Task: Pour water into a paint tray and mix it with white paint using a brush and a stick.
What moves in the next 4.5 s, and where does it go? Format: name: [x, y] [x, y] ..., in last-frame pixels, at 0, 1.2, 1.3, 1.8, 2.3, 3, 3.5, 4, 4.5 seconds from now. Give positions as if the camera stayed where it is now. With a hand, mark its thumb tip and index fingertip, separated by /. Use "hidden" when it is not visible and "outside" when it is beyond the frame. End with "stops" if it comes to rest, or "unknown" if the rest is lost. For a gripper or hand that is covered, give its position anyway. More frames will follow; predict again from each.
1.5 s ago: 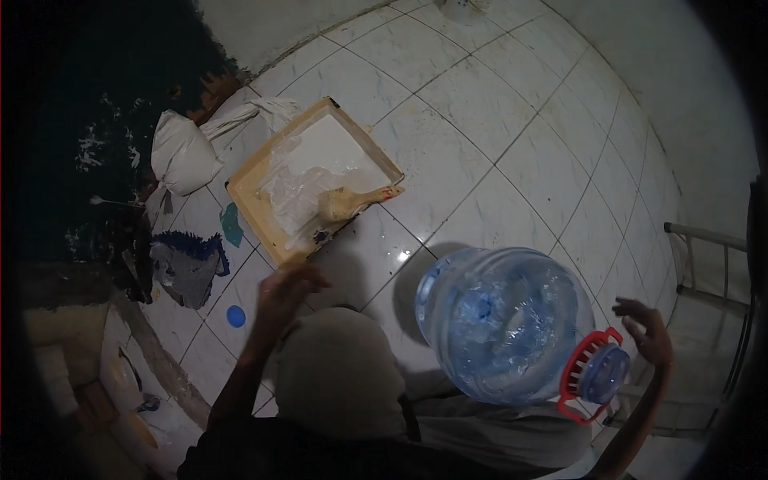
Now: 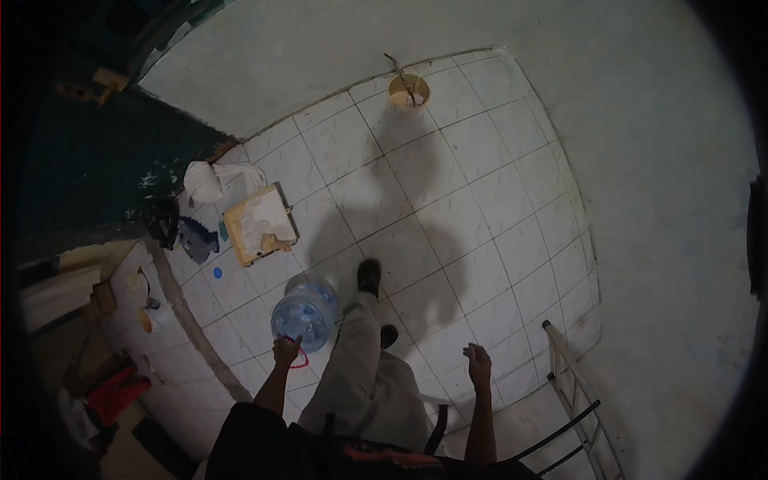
paint-stained wooden stick: [402, 78] [403, 67] [401, 70] [421, 84] [421, 80] [427, 80] [323, 151] [247, 195] [245, 213]
left hand: [302, 340]/[279, 336] [467, 347]/[466, 352] [462, 354]/[462, 359] [437, 368]/[439, 370] unknown
right hand: [470, 348]/[469, 345] [418, 72]/[422, 70] [421, 73]/[427, 72] [448, 88]/[453, 91] [449, 84]/[453, 86] [472, 75]/[474, 79] [379, 113]/[382, 116] [264, 177]/[264, 176] [259, 198]/[258, 197]

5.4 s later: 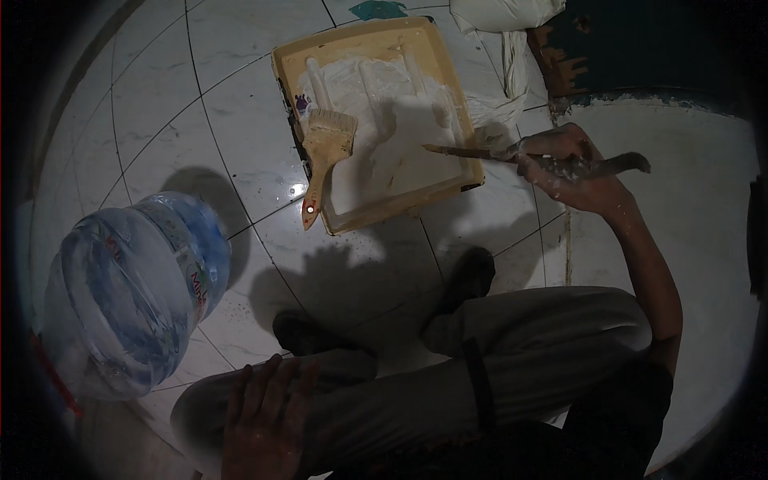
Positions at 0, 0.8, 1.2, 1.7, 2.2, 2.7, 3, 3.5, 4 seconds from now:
paint-stained wooden stick: [528, 157] [497, 169] [520, 179] [508, 166] [498, 93] [494, 93] [400, 117] [489, 108] [474, 84]
left hand: [310, 418]/[307, 369] [306, 419]/[299, 367] [305, 419]/[301, 369] [315, 418]/[295, 365] [332, 277]/[297, 261] [313, 192]/[294, 195] [296, 174]/[266, 189] [289, 159]/[255, 186] [291, 154]/[261, 167]
right hand: [524, 168]/[526, 161] [502, 183]/[494, 166] [516, 199]/[526, 187] [487, 180]/[481, 168] [480, 129]/[493, 113] [477, 131]/[486, 108] [390, 145]/[413, 135] [470, 101]/[484, 106] [468, 55]/[477, 70]

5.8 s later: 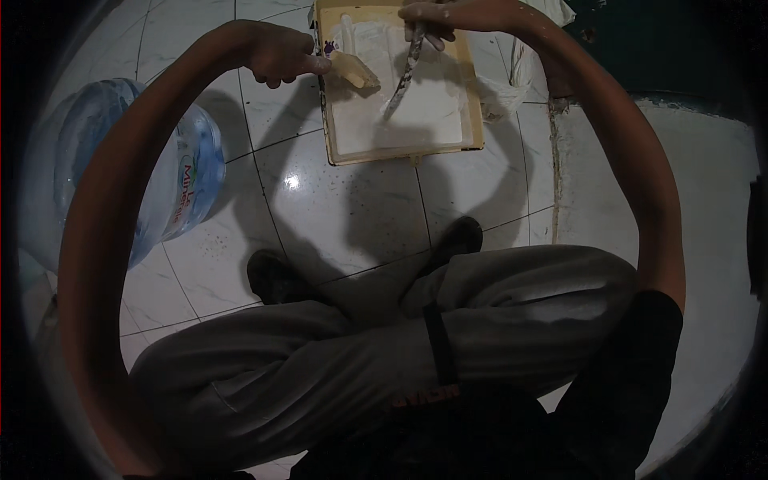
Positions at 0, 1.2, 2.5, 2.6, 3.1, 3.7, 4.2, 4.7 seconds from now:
paint-stained wooden stick: [415, 50] [479, 81] [465, 55] [468, 56] [504, 70] [506, 90] [513, 79] [525, 75]
wooden-handled paintbrush: [344, 67] [353, 84] [342, 88] [343, 87] [347, 84] [357, 77] [361, 54] [359, 59]
left hand: [332, 67]/[297, 72] [343, 79]/[291, 88] [331, 90]/[278, 92] [327, 90]/[276, 93] [324, 85]/[286, 86] [319, 87]/[314, 77] [316, 71]/[313, 54] [306, 78]/[303, 63]
right hand: [409, 24]/[427, 40] [482, 61]/[484, 68] [442, 70]/[463, 74] [443, 59]/[467, 70] [480, 78]/[491, 83] [479, 98]/[484, 87] [491, 88]/[495, 76] [500, 88]/[504, 74]

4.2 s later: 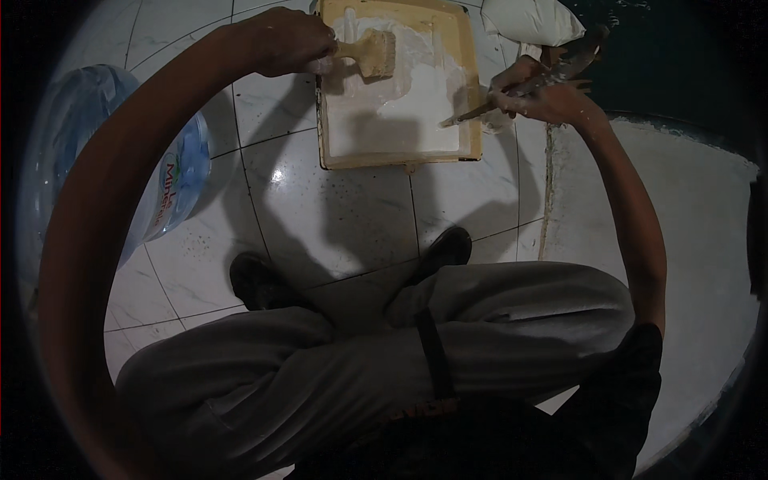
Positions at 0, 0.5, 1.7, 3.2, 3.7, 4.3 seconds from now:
paint-stained wooden stick: [518, 92] [531, 90] [529, 92] [523, 104] [520, 104] [533, 100]
wooden-handled paintbrush: [364, 53] [359, 57] [367, 56] [391, 44] [379, 42] [400, 46]
left hand: [314, 67]/[313, 48] [302, 73]/[300, 57] [337, 55]/[319, 50] [360, 37]/[326, 34] [357, 34]/[320, 34] [376, 37]/[339, 30]
right hand: [496, 99]/[500, 87] [505, 101]/[509, 86] [502, 96]/[506, 98] [480, 108]/[487, 99] [486, 104]/[496, 103] [489, 114]/[490, 93]

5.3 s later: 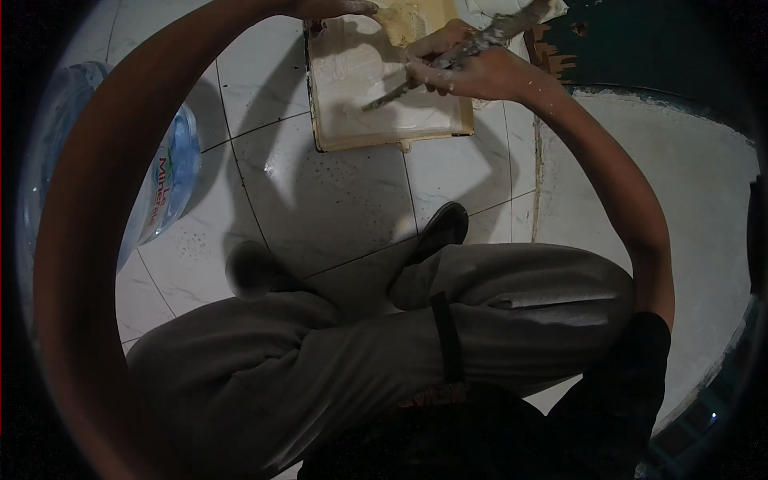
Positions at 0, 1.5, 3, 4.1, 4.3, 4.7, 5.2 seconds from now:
paint-stained wooden stick: [446, 60] [521, 87] [504, 98] [495, 92] [507, 97] [475, 159] [478, 140]
wooden-handled paintbrush: [392, 22] [395, 11] [362, 13] [377, 34] [372, 33] [360, 27] [347, 17]
left hand: [372, 11]/[330, 9] outside [324, 3]/outside [353, 18]/[321, 24] [348, 25]/[320, 29] [324, 48]/[312, 45] [322, 54]/[321, 46]
right hand: [421, 79]/[430, 74] [478, 87]/[478, 71] [512, 91]/[500, 92] [478, 93]/[473, 95] [497, 100]/[492, 100] [464, 152]/[459, 146] [457, 135]/[450, 127]

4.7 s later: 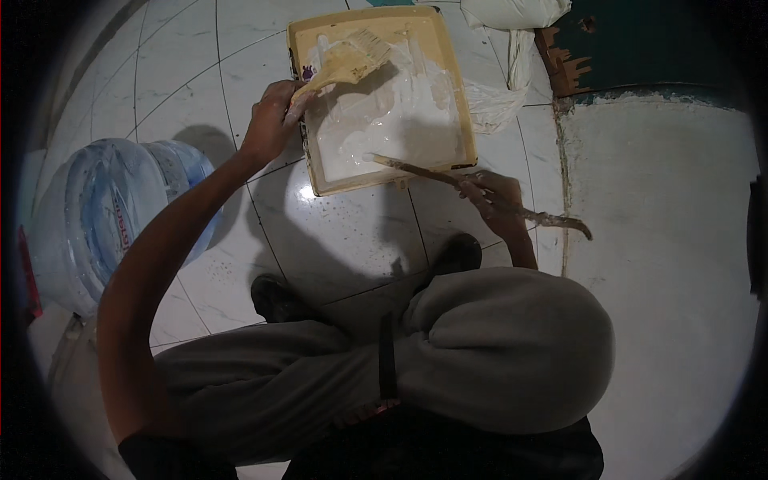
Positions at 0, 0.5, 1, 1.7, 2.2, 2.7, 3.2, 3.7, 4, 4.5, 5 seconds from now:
paint-stained wooden stick: [478, 188] [480, 167] [472, 158] [470, 170] [524, 179] [512, 186] [515, 193] [501, 219] [509, 204] [496, 188] [491, 184]
wooden-handled paintbrush: [342, 66] [329, 58] [312, 57] [312, 58] [295, 68] [257, 79] [244, 74] [239, 81] [240, 82] stops
left hand: [309, 95]/[303, 91] [309, 101]/[311, 91] [300, 101]/[294, 86] [302, 101]/[295, 86] [320, 108]/[316, 112] [306, 109]/[299, 132] [302, 105]/[293, 131] [296, 109]/[287, 134] [298, 109]/[289, 133] [296, 113]/[287, 136] [293, 115]/[287, 137]
right hand: [465, 182]/[461, 176] [455, 164]/[448, 157] [448, 163]/[443, 159] [457, 164]/[451, 160] [520, 167]/[513, 165] [504, 174]/[496, 175] [502, 181]/[495, 180] [490, 193]/[487, 192] [501, 188]/[493, 186] [490, 180]/[484, 172] [484, 175]/[478, 170]

